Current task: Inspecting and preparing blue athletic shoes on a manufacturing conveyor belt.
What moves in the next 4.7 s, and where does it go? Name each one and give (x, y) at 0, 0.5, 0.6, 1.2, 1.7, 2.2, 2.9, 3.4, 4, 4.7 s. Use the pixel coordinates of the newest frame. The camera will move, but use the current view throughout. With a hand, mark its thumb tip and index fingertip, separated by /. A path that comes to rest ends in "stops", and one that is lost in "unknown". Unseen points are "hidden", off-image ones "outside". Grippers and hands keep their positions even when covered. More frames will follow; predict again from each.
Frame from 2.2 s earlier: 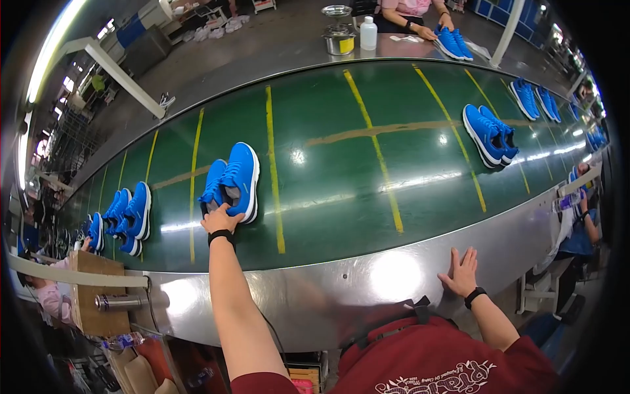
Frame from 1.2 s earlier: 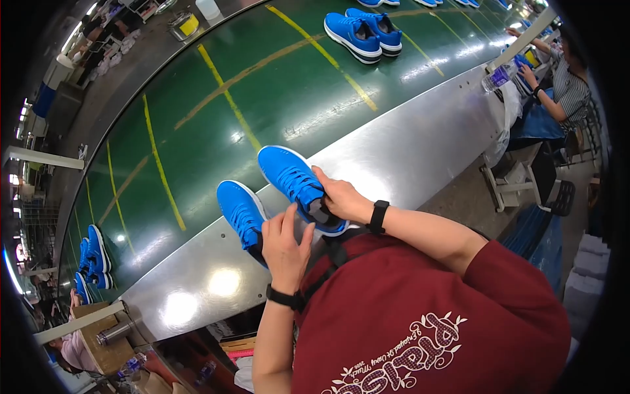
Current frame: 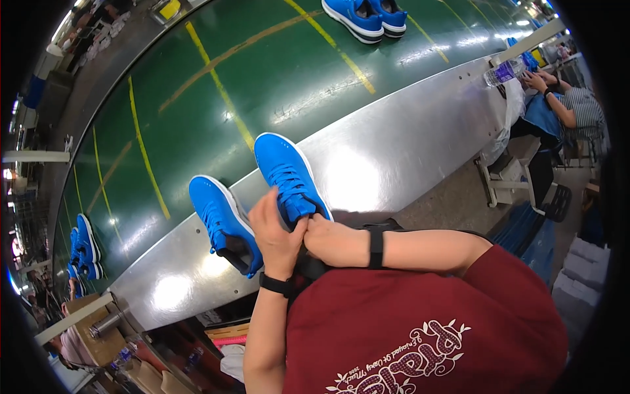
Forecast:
blue athletic shoe: (292, 180) (292, 191) (292, 191) (295, 196) (298, 198) (300, 193) (298, 193) (296, 193) (296, 196) (301, 200)
right hand: (314, 249)/(315, 241) (315, 184)/(307, 167) (309, 188)/(300, 171) (285, 187)/(264, 179) (286, 185)/(264, 176) (287, 180)/(268, 178) (294, 173)/(270, 164) (308, 183)/(298, 173) (302, 161)/(294, 153) (282, 193)/(263, 180)

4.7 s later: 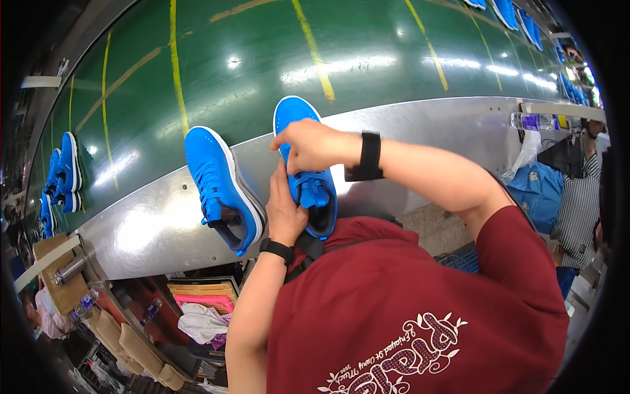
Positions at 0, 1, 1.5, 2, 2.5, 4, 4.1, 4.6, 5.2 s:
blue athletic shoe: (306, 175) (314, 166) (309, 170) (261, 234) (367, 250) stops
blue athletic shoe: (223, 189) (223, 189) (223, 189) (212, 180) (218, 161) (212, 191) (211, 191) (203, 177) (197, 186)
left hand: (307, 190)/(281, 159) (310, 188)/(278, 157) (310, 188)/(279, 158) (280, 221)/(270, 198) (225, 204)/(228, 192) (208, 223)/(198, 194) (207, 223)/(197, 196) (200, 211)/(196, 208) (198, 229)/(188, 220)
right hand: (294, 167)/(275, 147) (318, 157)/(312, 138) (329, 147)/(320, 129) (327, 196)/(320, 180) (237, 233)/(237, 227) (225, 209)/(208, 190) (225, 210)/(212, 189) (220, 238)/(220, 230) (204, 248)/(207, 247)

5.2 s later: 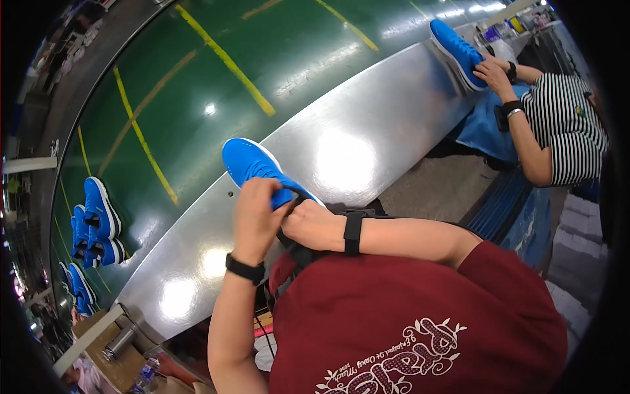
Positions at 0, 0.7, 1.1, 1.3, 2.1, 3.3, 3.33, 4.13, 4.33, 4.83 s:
blue athletic shoe: (264, 174) (255, 181) (254, 184) (258, 179) (251, 188) (361, 100) (360, 99) hidden hidden hidden
blue athletic shoe: (101, 208) (101, 208) (101, 208) (101, 208) (101, 208) (101, 208) (101, 208) (105, 208) (125, 205) (228, 175)
blue athletic shoe: (105, 250) (105, 250) (105, 250) (105, 250) (105, 250) (105, 250) (105, 250) (102, 230) (118, 230) (201, 214)
left hand: (287, 201)/(277, 190) (279, 218)/(270, 202) (278, 219)/(276, 208) (293, 221)/(290, 220) (259, 237)/(257, 221) (225, 255)/(221, 250) (221, 254)/(217, 249) (123, 228)/(116, 230) (140, 225)/(133, 230) (267, 245)/(254, 227)
right hand: (292, 231)/(294, 231) (273, 238)/(272, 236) (273, 240)/(269, 232) (272, 248)/(269, 245) (265, 251)/(264, 246) (360, 146)/(364, 130) (366, 142)/(370, 125) (297, 220)/(273, 192) (277, 209)/(269, 196) (276, 233)/(264, 215)

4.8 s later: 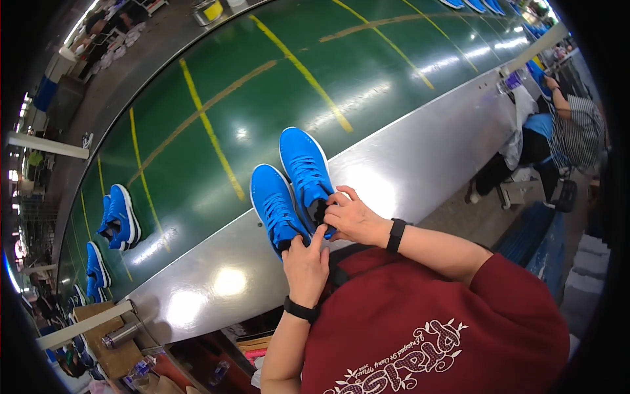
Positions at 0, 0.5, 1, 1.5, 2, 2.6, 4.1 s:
blue athletic shoe: (308, 178) (338, 180) (332, 180) (333, 180) (331, 185) (313, 201) (313, 201)
blue athletic shoe: (278, 209) (288, 221) (288, 221) (288, 221) (288, 221) (274, 231) (268, 231)
left hand: (328, 249)/(319, 231) (374, 226)/(360, 214) (372, 223)/(360, 221) (371, 226)/(359, 224) (378, 217)/(363, 220) (284, 255)/(255, 244) (282, 251)/(256, 237)
right hand: (335, 241)/(329, 222) (368, 188)/(355, 175) (354, 193)/(349, 183) (353, 183)/(338, 177) (367, 187)/(357, 176) (338, 214)/(324, 205) (295, 239)/(288, 230)

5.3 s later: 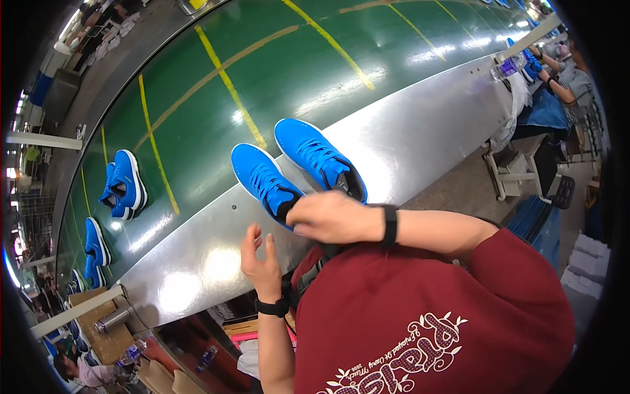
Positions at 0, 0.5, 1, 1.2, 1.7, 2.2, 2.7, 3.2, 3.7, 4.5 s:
blue athletic shoe: (320, 162) (320, 162) (320, 162) (320, 162) (320, 162) (320, 162) (327, 160) (324, 41) (324, 4) outside
blue athletic shoe: (268, 186) (272, 191) (259, 195) (258, 195) (258, 197) (280, 192) (306, 160) (315, 27) outside outside
left hand: (270, 237)/(255, 225) (280, 204)/(244, 194) (271, 213)/(246, 197) (272, 213)/(248, 198) (270, 216)/(247, 202) (291, 241)/(258, 223) (359, 217)/(334, 208) (310, 91)/(285, 81) (301, 56)/(284, 33) unknown
right hand: (300, 230)/(293, 222) (308, 183)/(286, 168) (275, 193)/(266, 182) (274, 190)/(265, 177) (302, 142)/(297, 135) (429, 109)/(434, 98) (433, 102)/(445, 95) (428, 105)/(443, 97) (427, 110)/(442, 101) (422, 112)/(439, 102)

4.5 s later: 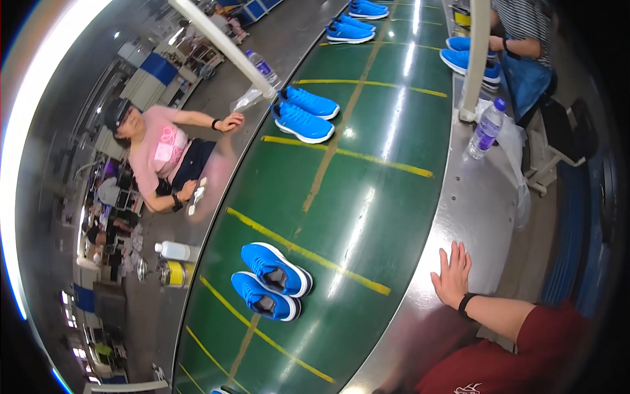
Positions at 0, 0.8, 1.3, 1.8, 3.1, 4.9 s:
right hand: (433, 275)/(444, 250) (434, 266)/(444, 243) (432, 256)/(440, 233) (441, 267)/(446, 246) (446, 275)/(450, 252) (429, 254)/(425, 233)

